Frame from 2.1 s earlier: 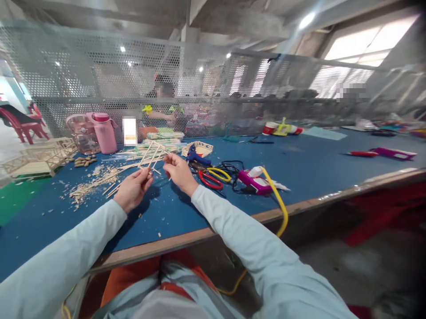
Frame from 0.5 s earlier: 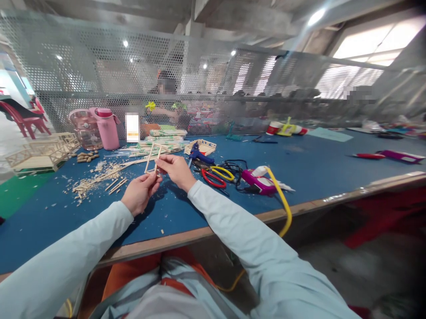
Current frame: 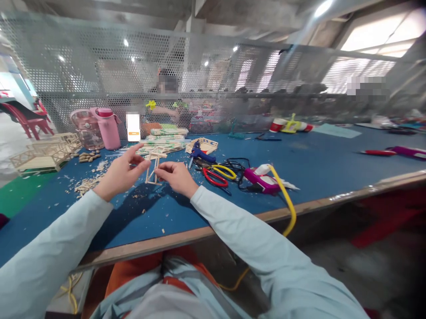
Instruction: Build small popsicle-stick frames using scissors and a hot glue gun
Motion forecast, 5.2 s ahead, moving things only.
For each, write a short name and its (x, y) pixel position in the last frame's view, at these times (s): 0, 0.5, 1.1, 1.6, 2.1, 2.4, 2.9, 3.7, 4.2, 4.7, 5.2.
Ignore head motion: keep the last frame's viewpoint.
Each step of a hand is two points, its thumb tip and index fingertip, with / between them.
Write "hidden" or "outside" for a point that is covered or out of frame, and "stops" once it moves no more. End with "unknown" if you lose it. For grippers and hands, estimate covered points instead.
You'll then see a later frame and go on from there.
left hand: (149, 167)/(146, 154) (154, 180)/(149, 179) (152, 183)/(149, 182) (152, 183)/(149, 181) (151, 182)/(149, 181) (152, 182)/(149, 181) (151, 182)/(149, 181) (158, 180)/(155, 180) (152, 172)/(151, 163) (151, 172)/(156, 169) (153, 174)/(156, 167)
right hand: (154, 171)/(156, 175) (152, 179)/(151, 181) (154, 181)/(153, 184) (155, 182)/(154, 185) (156, 183)/(155, 187) (155, 183)/(156, 188) (155, 183)/(156, 188) stops

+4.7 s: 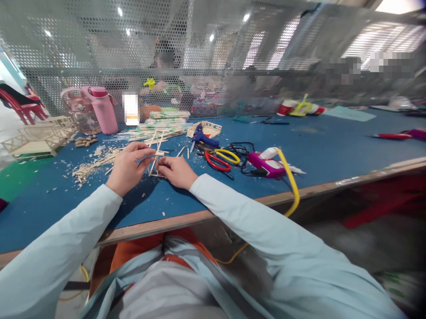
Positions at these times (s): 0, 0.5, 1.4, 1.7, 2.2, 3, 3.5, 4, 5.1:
blue hot glue gun: (204, 138) (204, 138) (204, 138) (204, 138) (200, 135) (190, 160) (190, 159) (191, 159) (200, 135)
left hand: (151, 156)/(157, 152) (153, 158)/(156, 151) (143, 161)/(147, 147) (148, 167)/(149, 163) (151, 168)/(151, 164) (151, 159)/(153, 158) (151, 157)/(152, 157) (152, 156)/(152, 156) (151, 160)/(153, 158)
right hand: (159, 167)/(156, 171) (159, 167)/(155, 171) (156, 168)/(155, 170) (169, 166)/(162, 165) (202, 144)/(201, 139) (196, 166)/(193, 176) (195, 165)/(197, 176) (195, 164)/(200, 176) (205, 136)/(202, 130)

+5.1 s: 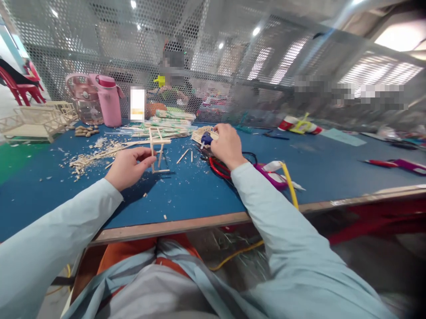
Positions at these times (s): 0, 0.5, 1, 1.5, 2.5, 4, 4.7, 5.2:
left hand: (156, 158)/(157, 157) (157, 160)/(158, 161) (157, 165)/(158, 166) (157, 166)/(158, 166) (157, 165)/(158, 166) (148, 156)/(152, 143) (155, 166)/(153, 157) (150, 159)/(146, 163)
right hand: (211, 141)/(208, 135) (160, 166)/(155, 164) (158, 170)/(156, 171) (160, 172)/(157, 172) (161, 170)/(158, 171) (184, 161)/(180, 151) (182, 160)/(177, 154) (188, 153)/(183, 149)

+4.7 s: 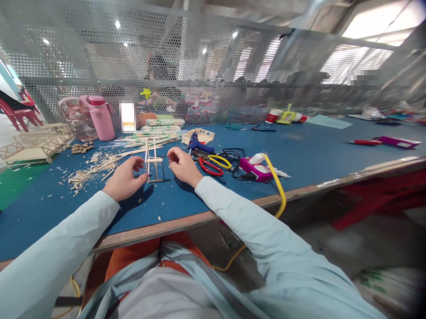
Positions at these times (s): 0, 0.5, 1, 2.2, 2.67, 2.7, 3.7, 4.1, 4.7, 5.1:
left hand: (148, 173)/(146, 165) (143, 167)/(141, 171) (139, 169)/(142, 174) (134, 161)/(135, 159) (150, 171)/(154, 155) (152, 173)/(156, 156) (153, 172)/(157, 149) (152, 171)/(154, 147) (137, 179)/(134, 178) (136, 178)/(135, 177)
right hand: (173, 164)/(168, 159) (179, 157)/(174, 154) (181, 161)/(172, 159) (165, 174)/(155, 163) (170, 167)/(158, 163) (169, 167)/(158, 164) (165, 168)/(156, 166) (165, 166)/(154, 162) (159, 167)/(157, 163) (160, 169)/(158, 166)

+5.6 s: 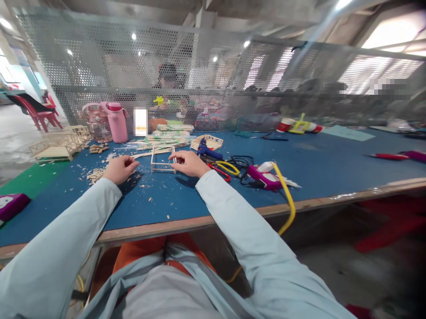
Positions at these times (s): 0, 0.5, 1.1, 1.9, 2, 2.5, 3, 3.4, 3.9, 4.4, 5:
long wooden stick: hidden hidden hidden hidden hidden hidden hidden (113, 134) (109, 128) (191, 141) (172, 177)
left hand: (138, 163)/(136, 165) (138, 162)/(132, 166) (136, 149)/(131, 152) (133, 152)/(131, 163) (132, 153)/(131, 161) (100, 146)/(99, 156) (113, 162)/(116, 163) (108, 145)/(108, 149) (106, 140)/(107, 143) (163, 167)/(162, 172) (139, 172)/(141, 170)
right hand: (173, 164)/(169, 161) (185, 158)/(176, 150) (191, 160)/(185, 161) (190, 156)/(178, 153) (193, 150)/(184, 145) (222, 136)/(222, 129) (208, 142)/(201, 144) (205, 144)/(198, 147) (202, 136)/(194, 140) (191, 138)/(180, 148) (190, 180)/(187, 180)

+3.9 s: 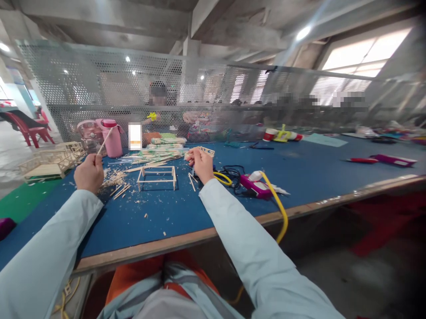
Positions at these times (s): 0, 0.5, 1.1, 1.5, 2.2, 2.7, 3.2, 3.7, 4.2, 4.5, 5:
long wooden stick: (104, 144) (183, 155) (167, 190) (161, 190) (160, 189) (159, 189) (161, 189) (173, 189) (173, 179) (174, 181) (166, 171)
black-handled cutting pliers: hidden hidden hidden hidden hidden hidden hidden hidden (206, 179) (209, 182) (216, 175)
left hand: (100, 156)/(101, 158) (157, 181)/(157, 186) (133, 187)/(136, 184) (142, 191)/(143, 189) (142, 191)/(142, 191) (143, 190)/(142, 192) (135, 189)/(136, 186) (173, 191)/(174, 198) (167, 184)/(168, 192) (169, 185)/(172, 191) (166, 175)/(168, 180)
right hand: (194, 149)/(187, 153) (183, 152)/(173, 162) (185, 192)/(182, 193) (180, 191)/(181, 194) (177, 189)/(179, 191) (177, 188)/(176, 190) (181, 187)/(181, 190) (175, 191)/(175, 193) (213, 191)/(218, 189) (218, 186)/(216, 178) (240, 163)/(234, 161)

